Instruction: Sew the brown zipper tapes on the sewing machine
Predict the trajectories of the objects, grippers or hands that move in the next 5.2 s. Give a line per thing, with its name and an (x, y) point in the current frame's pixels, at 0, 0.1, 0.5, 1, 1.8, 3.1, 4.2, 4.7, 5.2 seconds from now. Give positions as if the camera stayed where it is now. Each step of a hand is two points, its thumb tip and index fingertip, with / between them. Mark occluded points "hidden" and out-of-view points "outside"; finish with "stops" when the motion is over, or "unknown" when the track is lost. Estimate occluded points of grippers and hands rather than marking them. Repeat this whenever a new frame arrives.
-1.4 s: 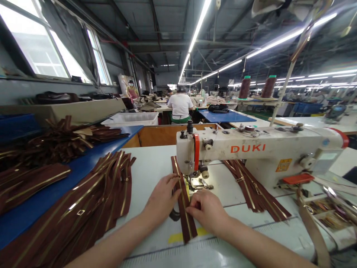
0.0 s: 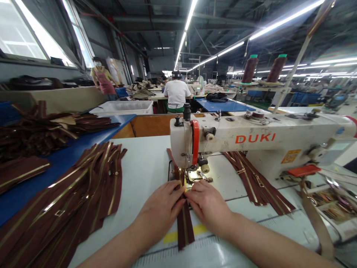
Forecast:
brown zipper tape with gold teeth: (182, 198) (182, 198) (182, 199) (183, 190) (183, 189) (188, 186) (186, 182) stops
left hand: (181, 198)/(187, 190) (181, 199)/(187, 190) (182, 200)/(186, 191) (183, 192)/(187, 183) (184, 195)/(188, 187) (189, 196)/(190, 186) (187, 199)/(190, 189) (187, 199)/(191, 188) (190, 228)/(195, 211)
right hand: (187, 199)/(187, 203) (187, 199)/(187, 203) (191, 199)/(188, 201) (186, 170)/(185, 172) (184, 174)/(183, 172) (185, 170)/(185, 170) (194, 197)/(189, 199) (193, 197)/(192, 201) (204, 217)/(199, 224)

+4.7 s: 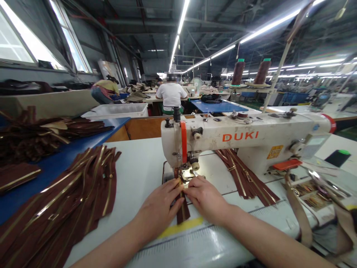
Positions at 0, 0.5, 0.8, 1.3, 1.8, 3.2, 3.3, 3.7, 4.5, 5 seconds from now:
brown zipper tape with gold teeth: (179, 180) (178, 181) (178, 184) (178, 184) (179, 182) (178, 180) (178, 179) (178, 179) (178, 173) (177, 170)
left hand: (181, 197)/(184, 187) (183, 223)/(188, 207) (182, 231)/(189, 219) (183, 232)/(191, 223) (179, 240)/(190, 228) (180, 233)/(192, 222) (180, 233)/(192, 222) (181, 226)/(191, 215) (180, 202)/(185, 193) (179, 198)/(182, 188)
right hand: (186, 195)/(186, 198) (196, 212)/(192, 219) (196, 220)/(192, 229) (195, 222)/(189, 227) (194, 226)/(189, 228) (187, 200)/(191, 206) (187, 201)/(191, 207) (187, 197)/(191, 201) (186, 190)/(184, 192) (187, 190)/(185, 191)

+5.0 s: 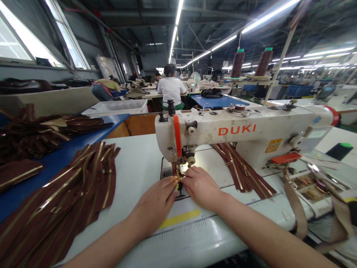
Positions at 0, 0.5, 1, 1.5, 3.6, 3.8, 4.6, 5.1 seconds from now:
brown zipper tape with gold teeth: (175, 165) (174, 164) (174, 165) (157, 184) (142, 200) (135, 207) (121, 221) (123, 221)
left hand: (176, 192)/(179, 182) (174, 182)/(179, 175) (174, 181)/(179, 174) (153, 231)/(165, 209) unknown
right hand: (184, 185)/(182, 185) (184, 182)/(185, 185) (184, 181)/(185, 187) (185, 182)/(183, 186) (180, 185)/(174, 180) (180, 192)/(173, 189) (182, 183)/(180, 187) (182, 183)/(182, 185)

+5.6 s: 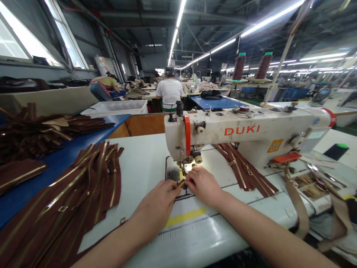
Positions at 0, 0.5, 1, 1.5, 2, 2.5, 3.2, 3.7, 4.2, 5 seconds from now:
brown zipper tape with gold teeth: (130, 222) (187, 232) (186, 233) (187, 229) (187, 224) (187, 218) (188, 214) (188, 212) (189, 215) (189, 210)
left hand: (172, 195)/(183, 194) (181, 202)/(190, 200) (179, 204)/(187, 197) (181, 195)/(188, 190) (180, 195)/(187, 188) (179, 190)/(188, 183) (180, 186)/(188, 181) stops
right hand: (187, 181)/(187, 184) (186, 182)/(187, 185) (188, 178)/(185, 181) (190, 196)/(187, 198) (189, 196)/(188, 200) (188, 192)/(190, 195) (189, 190)/(190, 192) stops

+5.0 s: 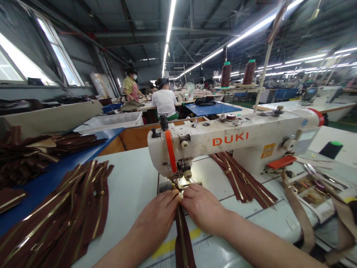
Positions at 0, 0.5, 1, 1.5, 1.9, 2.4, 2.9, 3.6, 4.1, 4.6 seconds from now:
brown zipper tape with gold teeth: (183, 234) (183, 231) (184, 232) (187, 247) (187, 247) (189, 249) (186, 245) (185, 242) (185, 241) (184, 235)
left hand: (173, 206)/(184, 201) (173, 205)/(184, 199) (173, 205)/(181, 196) outside/(199, 248) (193, 265)/(200, 246) (194, 261)/(204, 250) (179, 234)/(191, 227) (180, 232)/(189, 228) (179, 233)/(189, 228) (178, 232)/(188, 222)
right hand: (182, 207)/(183, 209) (182, 207)/(183, 208) (183, 201)/(183, 203) (195, 232)/(192, 244) (193, 231)/(189, 241) (192, 236)/(188, 236) (192, 237)/(188, 235) (194, 235)/(193, 234) (194, 237)/(194, 235) (193, 233)/(193, 233)

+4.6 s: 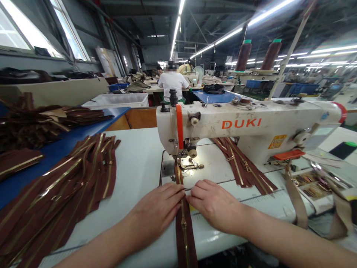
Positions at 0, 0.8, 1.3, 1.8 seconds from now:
brown zipper tape with gold teeth: (183, 206) (181, 188) (180, 187) (161, 198)
left hand: (178, 203)/(187, 196) (175, 187)/(182, 179) (175, 183)/(181, 176) (155, 224)/(166, 205)
right hand: (192, 205)/(191, 205) (186, 176)/(185, 176) (188, 175)/(184, 177) (188, 180)/(183, 184)

